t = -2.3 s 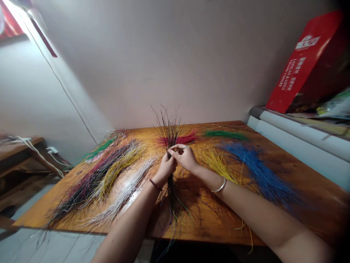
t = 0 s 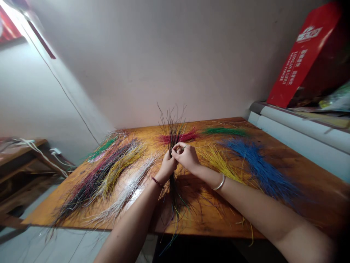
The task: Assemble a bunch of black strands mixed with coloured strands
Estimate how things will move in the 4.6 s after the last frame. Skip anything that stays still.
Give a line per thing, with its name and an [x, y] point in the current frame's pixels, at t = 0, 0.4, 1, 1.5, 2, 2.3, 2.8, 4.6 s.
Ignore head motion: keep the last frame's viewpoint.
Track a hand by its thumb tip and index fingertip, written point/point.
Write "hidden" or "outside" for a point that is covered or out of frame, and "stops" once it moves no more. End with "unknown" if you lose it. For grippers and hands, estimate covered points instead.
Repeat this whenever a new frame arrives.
left hand: [180, 150]/[177, 154] [180, 151]/[177, 154] [179, 149]/[176, 155] [177, 148]/[176, 155] [178, 149]/[178, 154] [179, 150]/[175, 156] [178, 150]/[173, 157] [169, 145]/[167, 155]
right hand: [173, 151]/[173, 151] [174, 151]/[174, 151] [174, 149]/[174, 149] [173, 150]/[175, 150] [172, 149]/[172, 150] [175, 148]/[176, 150] [178, 146]/[179, 147] unknown

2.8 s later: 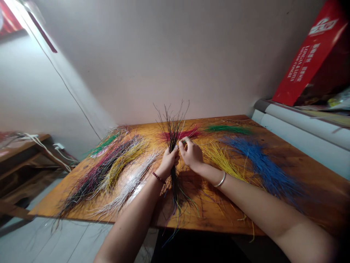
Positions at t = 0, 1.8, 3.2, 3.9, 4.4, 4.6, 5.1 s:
left hand: [181, 146]/[175, 153] [172, 142]/[169, 152] [170, 142]/[168, 153] [173, 143]/[172, 150] stops

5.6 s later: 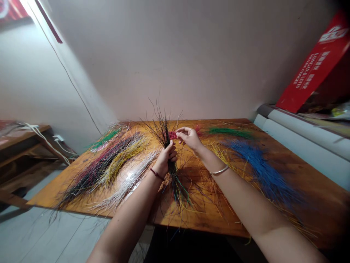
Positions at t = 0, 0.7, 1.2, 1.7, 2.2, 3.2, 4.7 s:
right hand: [176, 133]/[176, 132] [183, 126]/[182, 123] [184, 126]/[181, 123] [183, 125]/[183, 127] [176, 130]/[176, 130] [180, 127]/[180, 128] [177, 133]/[178, 134]

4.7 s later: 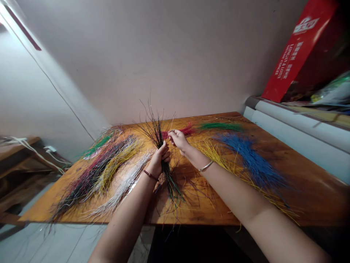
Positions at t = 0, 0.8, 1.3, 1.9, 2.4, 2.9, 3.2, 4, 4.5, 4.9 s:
right hand: [168, 133]/[168, 134] [165, 136]/[162, 134] [166, 136]/[161, 134] [164, 134]/[168, 136] [165, 136]/[165, 136] [164, 133]/[168, 133] [165, 133]/[171, 135] [164, 133]/[165, 135] [163, 134]/[166, 135] [170, 132]/[172, 132]

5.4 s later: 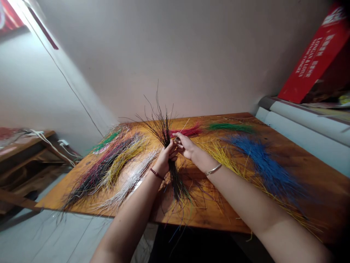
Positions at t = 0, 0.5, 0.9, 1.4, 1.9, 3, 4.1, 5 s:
bunch of black and coloured strands: [169, 151] [169, 151] [169, 151] [168, 153] [169, 151] [167, 152] [167, 152] [135, 142]
small wisp of dark strands: hidden hidden [180, 136] [181, 130] hidden hidden [185, 128] [173, 159]
left hand: [173, 141]/[173, 149] [175, 142]/[173, 149] [174, 141]/[172, 147] [174, 141]/[175, 146] [173, 142]/[171, 149] [172, 141]/[169, 148] [169, 141]/[167, 150] [130, 133]/[134, 136]

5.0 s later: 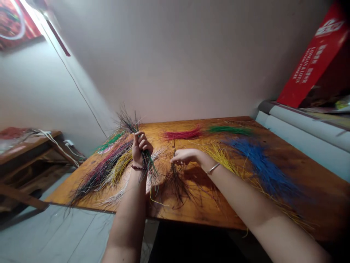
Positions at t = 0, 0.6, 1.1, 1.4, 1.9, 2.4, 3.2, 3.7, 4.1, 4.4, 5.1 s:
bunch of black and coloured strands: [139, 142] [150, 146] [154, 145] [152, 146] [150, 146] [149, 145] [150, 146] [130, 118] [100, 126] [79, 133] [152, 115]
single thin dark strand: hidden hidden hidden hidden hidden [201, 123] [229, 94] hidden hidden hidden hidden
left hand: [135, 134]/[139, 136] [145, 134]/[149, 137] [150, 134]/[153, 138] [149, 134]/[152, 138] [146, 134]/[149, 137] [145, 134]/[149, 137] [144, 133]/[147, 137] [122, 105]/[129, 110] [91, 111]/[94, 116] [69, 118]/[68, 123] [167, 117]/[158, 123]
right hand: [171, 162]/[179, 163] [169, 152]/[175, 157] [165, 166]/[167, 166] [179, 163]/[182, 163] [191, 137]/[193, 140] [198, 115]/[202, 119] [240, 87]/[231, 97] [255, 83]/[257, 103] [186, 159]/[189, 162] [158, 157]/[157, 159] [176, 123]/[175, 121]

